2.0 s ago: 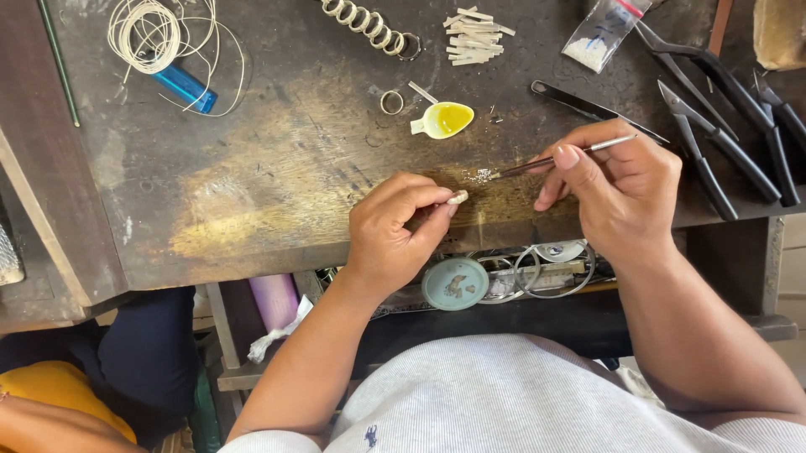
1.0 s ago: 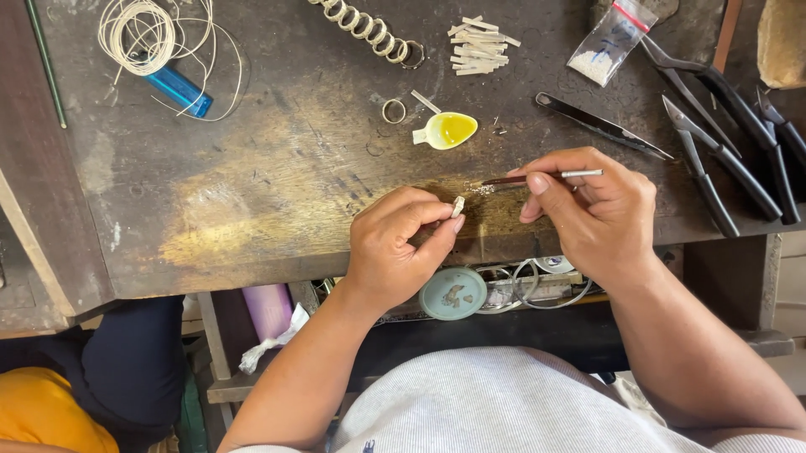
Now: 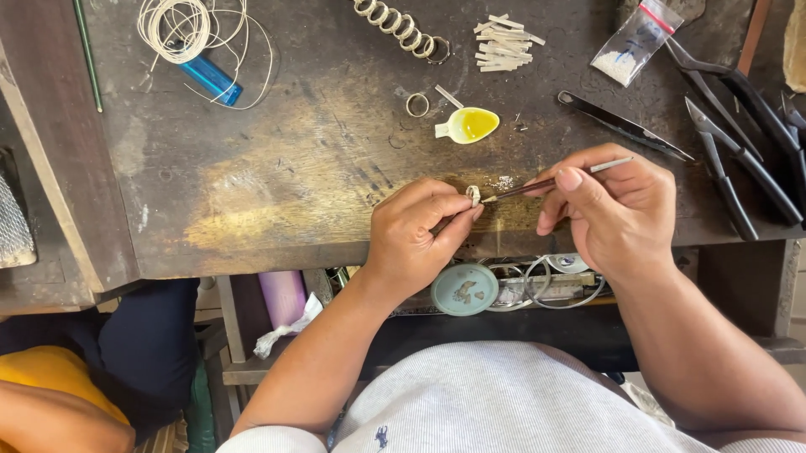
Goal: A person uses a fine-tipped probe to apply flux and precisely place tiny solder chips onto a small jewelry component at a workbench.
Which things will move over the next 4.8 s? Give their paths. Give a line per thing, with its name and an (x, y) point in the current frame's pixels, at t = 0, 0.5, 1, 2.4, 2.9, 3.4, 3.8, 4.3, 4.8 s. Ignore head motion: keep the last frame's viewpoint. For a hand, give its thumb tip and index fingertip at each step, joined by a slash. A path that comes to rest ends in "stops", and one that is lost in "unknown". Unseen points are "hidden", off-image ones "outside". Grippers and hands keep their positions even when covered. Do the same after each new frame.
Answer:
thin brown brush with silver end: (555, 180) (551, 182) (551, 183) (555, 185) (556, 187) (557, 186) (559, 183) (569, 189) (579, 195)
right hand: (561, 174)/(555, 180) (553, 178)/(546, 178) (551, 181)/(545, 180) (554, 182)/(547, 179) (557, 188)/(550, 179) (557, 188)/(549, 176) (561, 181)/(548, 175) (569, 185)/(564, 178) (579, 191)/(573, 188)

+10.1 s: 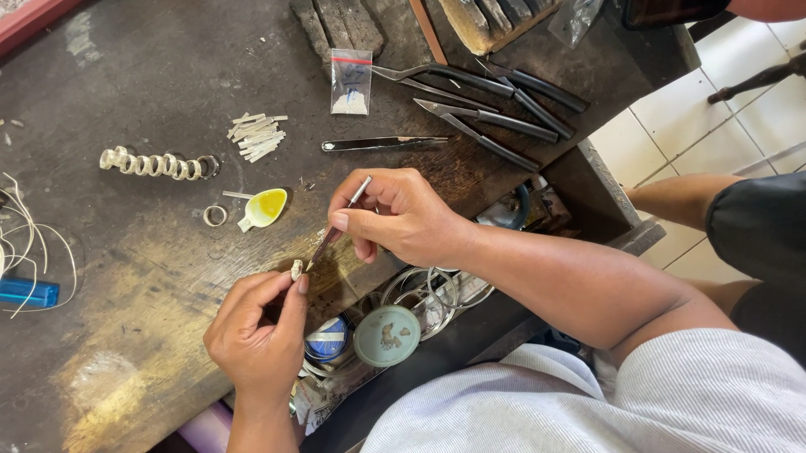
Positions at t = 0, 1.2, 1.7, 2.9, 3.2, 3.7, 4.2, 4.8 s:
small pale silver ring: (297, 268) (297, 268) (291, 267) (261, 254) (259, 256) (262, 260) stops
thin brown brush with silver end: (339, 224) (338, 223) (334, 214) (303, 170) (297, 169) (291, 168) (287, 172) (314, 161)
left hand: (298, 274)/(293, 274) (299, 274)/(295, 273) (293, 271)/(291, 275) (267, 263)/(262, 261) (265, 265)/(254, 261) (262, 268)/(255, 265) stops
right hand: (332, 216)/(333, 225) (330, 217)/(334, 224) (329, 208)/(333, 211) (289, 165)/(300, 169) (286, 161)/(296, 165) (278, 160)/(288, 166) (274, 166)/(282, 171) (301, 159)/(308, 160)

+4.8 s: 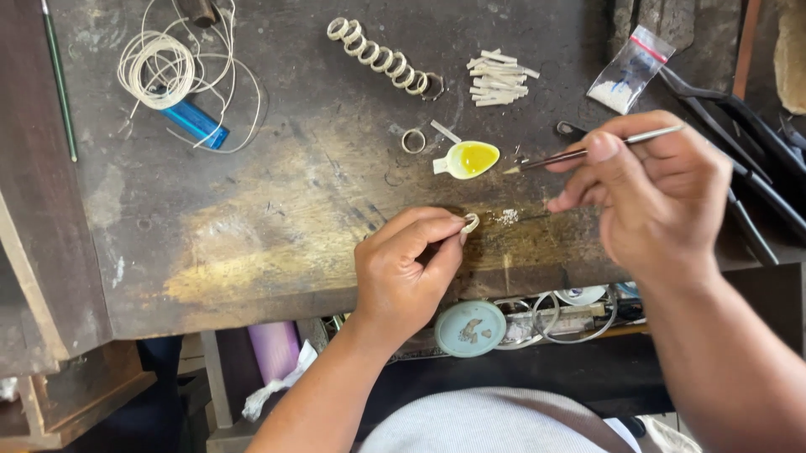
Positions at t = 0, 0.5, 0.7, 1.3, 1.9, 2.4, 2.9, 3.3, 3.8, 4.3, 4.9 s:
small pale silver ring: (470, 223) (481, 237) (483, 237) (484, 238) (473, 228) (460, 224) (457, 223) (459, 222) stops
thin brown brush with silver end: (594, 150) (572, 209) (569, 210) (562, 211) (599, 156) (544, 140) (543, 142) (572, 225) (550, 234) (543, 234) (545, 240)
left hand: (458, 228)/(465, 227) (465, 239)/(474, 242) (466, 240)/(475, 240) (467, 239)/(477, 239) (469, 238)/(468, 237) (462, 232)/(459, 238) stops
right hand: (585, 141)/(581, 144) (582, 201)/(570, 207) (576, 202)/(564, 209) (568, 204)/(557, 210) (586, 148)/(580, 156) (538, 127)/(538, 137) (537, 131)/(538, 139) (572, 230)/(571, 216) (547, 231)/(539, 225) (540, 228)/(538, 224) (540, 238)/(540, 233)

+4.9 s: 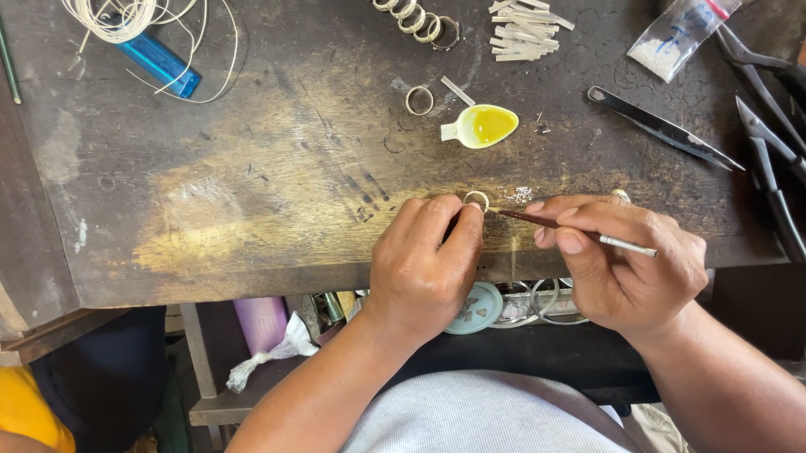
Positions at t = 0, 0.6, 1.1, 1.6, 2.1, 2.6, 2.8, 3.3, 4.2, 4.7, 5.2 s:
small pale silver ring: (476, 201) (481, 203) (491, 218) (480, 207) (484, 206) (488, 215) stops
thin brown brush with silver end: (572, 230) (620, 207) (634, 178) (612, 187) (593, 184) (610, 190) (594, 195) (588, 199) (591, 202) stops
left hand: (466, 215)/(471, 214) (477, 216)/(480, 210) (492, 225)/(491, 230) (476, 213)/(478, 221) (481, 209)/(482, 222) (484, 220)/(487, 222) stops
right hand: (567, 227)/(565, 220) (623, 210)/(616, 195) (643, 169)/(632, 169) (612, 180)/(598, 176) (587, 175)/(587, 175) (621, 184)/(612, 187) (606, 192)/(593, 187) (596, 195)/(583, 190) (606, 195)/(592, 196) (602, 193)/(596, 195) (606, 199)/(594, 200)

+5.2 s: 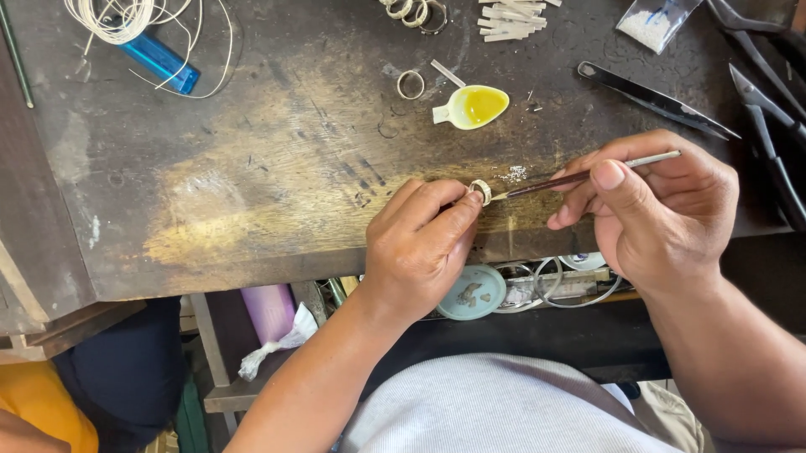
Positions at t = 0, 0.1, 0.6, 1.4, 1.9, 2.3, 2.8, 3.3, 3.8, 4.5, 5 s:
thin brown brush with silver end: (586, 176) (584, 176) (586, 175) (583, 178) (583, 178) (585, 177) (586, 177) (585, 178) (587, 178) (587, 177) (612, 164)
right hand: (598, 168)/(588, 171) (596, 170)/(588, 169) (595, 168)/(589, 171) (594, 170)/(584, 173) (592, 171)/(583, 174) (597, 168)/(588, 171) (598, 170)/(589, 173) (596, 171)/(585, 174) (598, 168)/(589, 174) (599, 168)/(589, 171) (620, 148)/(614, 156)

